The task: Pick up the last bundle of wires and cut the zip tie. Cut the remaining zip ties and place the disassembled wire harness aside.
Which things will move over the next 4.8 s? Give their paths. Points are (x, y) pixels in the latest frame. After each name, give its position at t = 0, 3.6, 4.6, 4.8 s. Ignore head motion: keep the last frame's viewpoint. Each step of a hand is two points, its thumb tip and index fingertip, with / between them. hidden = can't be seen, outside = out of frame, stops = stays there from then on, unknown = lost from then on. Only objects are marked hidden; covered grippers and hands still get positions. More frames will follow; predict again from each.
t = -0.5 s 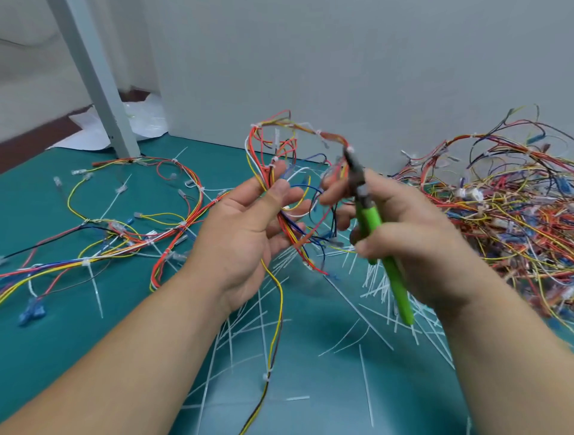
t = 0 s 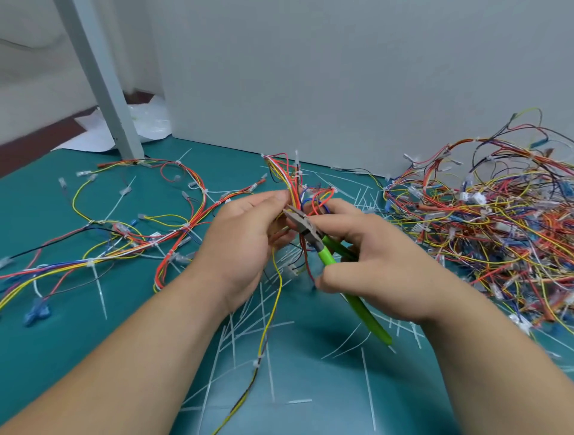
green-handled wire cutters: (326, 254) (460, 180) (541, 101) (534, 47)
multicolored wire harness: (291, 193) (359, 164) (453, 101) (443, 66)
left hand: (284, 197)/(308, 203) (324, 217)/(275, 177) (314, 247)/(309, 267) (314, 248)/(299, 275)
right hand: (319, 280)/(279, 245) (434, 187)/(397, 176) (511, 104)/(450, 51) (503, 61)/(447, 3)

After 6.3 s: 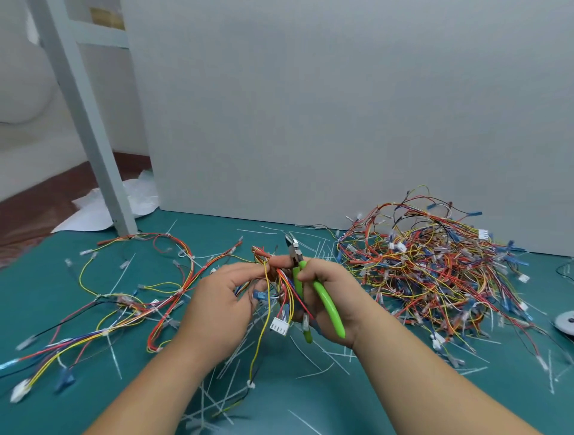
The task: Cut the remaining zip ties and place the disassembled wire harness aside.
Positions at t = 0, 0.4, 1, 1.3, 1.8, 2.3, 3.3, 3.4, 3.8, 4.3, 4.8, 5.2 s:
green-handled wire cutters: (307, 278) (312, 269) (360, 195) (382, 202) (426, 161) (430, 218) (287, 249) (287, 252) (297, 259) (301, 261) (303, 255) (297, 293)
multicolored wire harness: (276, 285) (280, 281) (321, 216) (353, 208) (401, 165) (399, 210) hidden hidden hidden hidden hidden hidden
multicolored wire harness with zip tie tails: (139, 305) (139, 305) (245, 290) (198, 277) (213, 293) (200, 297) (201, 302) (202, 302) (198, 302) (164, 304) (164, 304) (168, 307)
left hand: (261, 283)/(276, 269) (264, 289)/(272, 267) (238, 289)/(235, 306) (137, 235)/(149, 242) (162, 273)/(154, 297) (139, 275)/(138, 298) (166, 271)/(180, 277) (160, 271)/(174, 277) (149, 266)/(160, 274) (256, 259)/(256, 258) (261, 250)/(261, 253) (253, 262)/(258, 261)
right hand: (296, 281)/(265, 268) (305, 269)/(265, 256) (352, 193)/(315, 182) (368, 192)/(354, 178) (420, 144)/(420, 131) (412, 202)/(412, 206) (276, 251)/(276, 248) (279, 256)/(277, 255) (280, 257)/(284, 261) (276, 247)/(278, 252) (281, 237)/(283, 241) (267, 259)/(270, 261)

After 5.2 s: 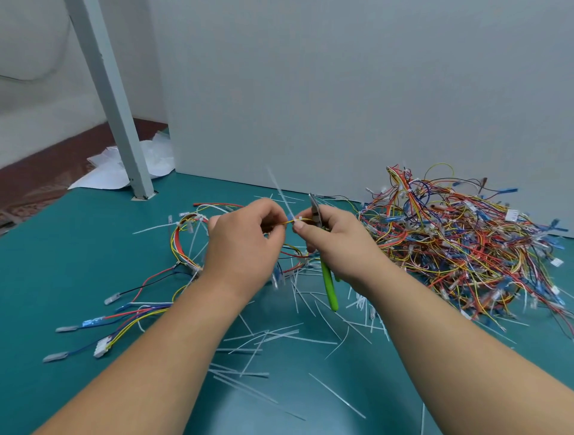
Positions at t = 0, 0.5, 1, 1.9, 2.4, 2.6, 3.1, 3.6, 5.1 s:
green-handled wire cutters: (324, 260) (328, 247) (370, 249) (400, 232) (382, 267) (345, 288) (348, 253) (333, 309) (329, 283)
multicolored wire harness with zip tie tails: (190, 265) (186, 264) (242, 266) (237, 259) (188, 265) (189, 268) (242, 260) (238, 266) (288, 262)
left hand: (279, 225)/(285, 224) (274, 217)/(273, 220) (240, 199)/(241, 208) (217, 192)/(213, 201) (276, 225)/(275, 231) (284, 241)/(289, 235) (245, 265)/(236, 236) (211, 229)/(223, 221) (292, 230)/(302, 218)
right hand: (293, 223)/(296, 225) (309, 231)/(312, 226) (352, 225)/(354, 227) (390, 237)/(396, 241) (352, 245)/(343, 238) (317, 273)/(290, 239) (323, 234)/(306, 199) (300, 298)/(276, 260) (305, 263)/(280, 222)

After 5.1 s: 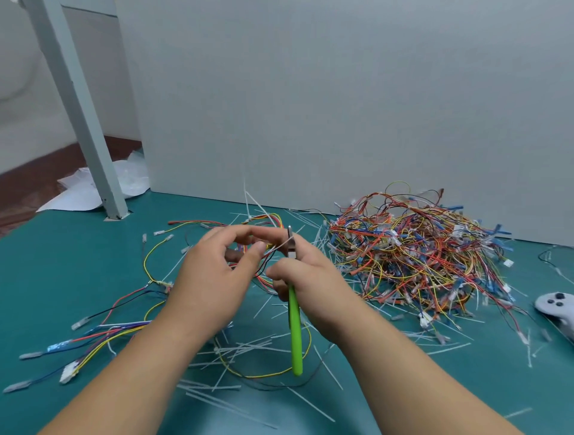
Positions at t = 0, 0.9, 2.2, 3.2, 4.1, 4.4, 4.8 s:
green-handled wire cutters: (293, 291) (291, 311) (285, 295) (281, 301) (301, 285) stops
multicolored wire harness with zip tie tails: (256, 274) (206, 285) (190, 286) (197, 288) (204, 292) (200, 291) (206, 293)
left hand: (260, 244)/(268, 232) (194, 233)/(200, 242) (235, 280)/(248, 284) (240, 278)/(247, 290) (263, 261)/(272, 248) (270, 261)/(273, 253) (278, 261)/(283, 260)
right hand: (270, 274)/(247, 236) (279, 314)/(299, 297) (275, 300)/(281, 270) (274, 312)/(279, 286) (288, 298)/(298, 271) stops

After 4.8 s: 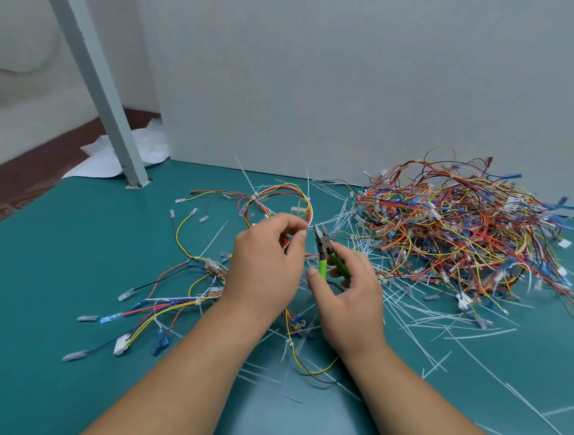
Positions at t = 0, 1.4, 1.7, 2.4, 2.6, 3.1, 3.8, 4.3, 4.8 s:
left hand: (301, 231)/(308, 230) (306, 235)/(303, 222) (301, 233)/(296, 223) (299, 230)/(282, 234) (303, 229)/(308, 253) (301, 230)/(306, 249) (298, 225)/(298, 231) (308, 231)/(307, 237) (312, 236)/(312, 241)

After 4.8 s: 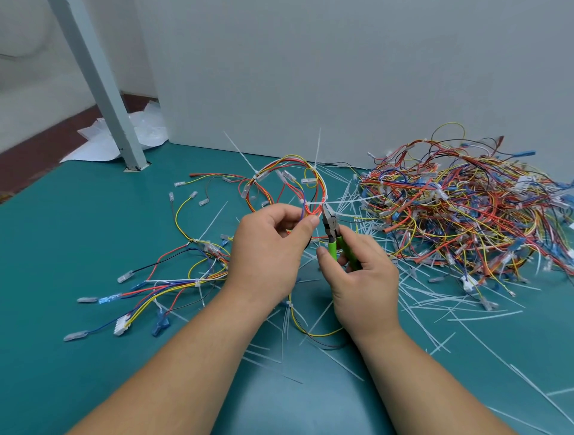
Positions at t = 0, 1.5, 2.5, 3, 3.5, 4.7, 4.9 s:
green-handled wire cutters: (335, 242) (327, 260) (318, 259) (323, 258) (340, 215) (354, 215) (358, 227)
multicolored wire harness with zip tie tails: (226, 251) (217, 249) (215, 250) (214, 249) (215, 249) (218, 244) (225, 241)
left hand: (313, 216)/(313, 221) (299, 217)/(300, 217) (293, 222)/(294, 220) (297, 221)/(295, 223) (297, 232)/(297, 232) (296, 243)/(297, 242) (316, 259)/(315, 256)
right hand: (318, 250)/(328, 226) (313, 234)/(290, 251) (299, 233)/(289, 250) (303, 229)/(292, 245) (326, 219)/(339, 203) (335, 202)/(337, 214) (337, 211)/(331, 206)

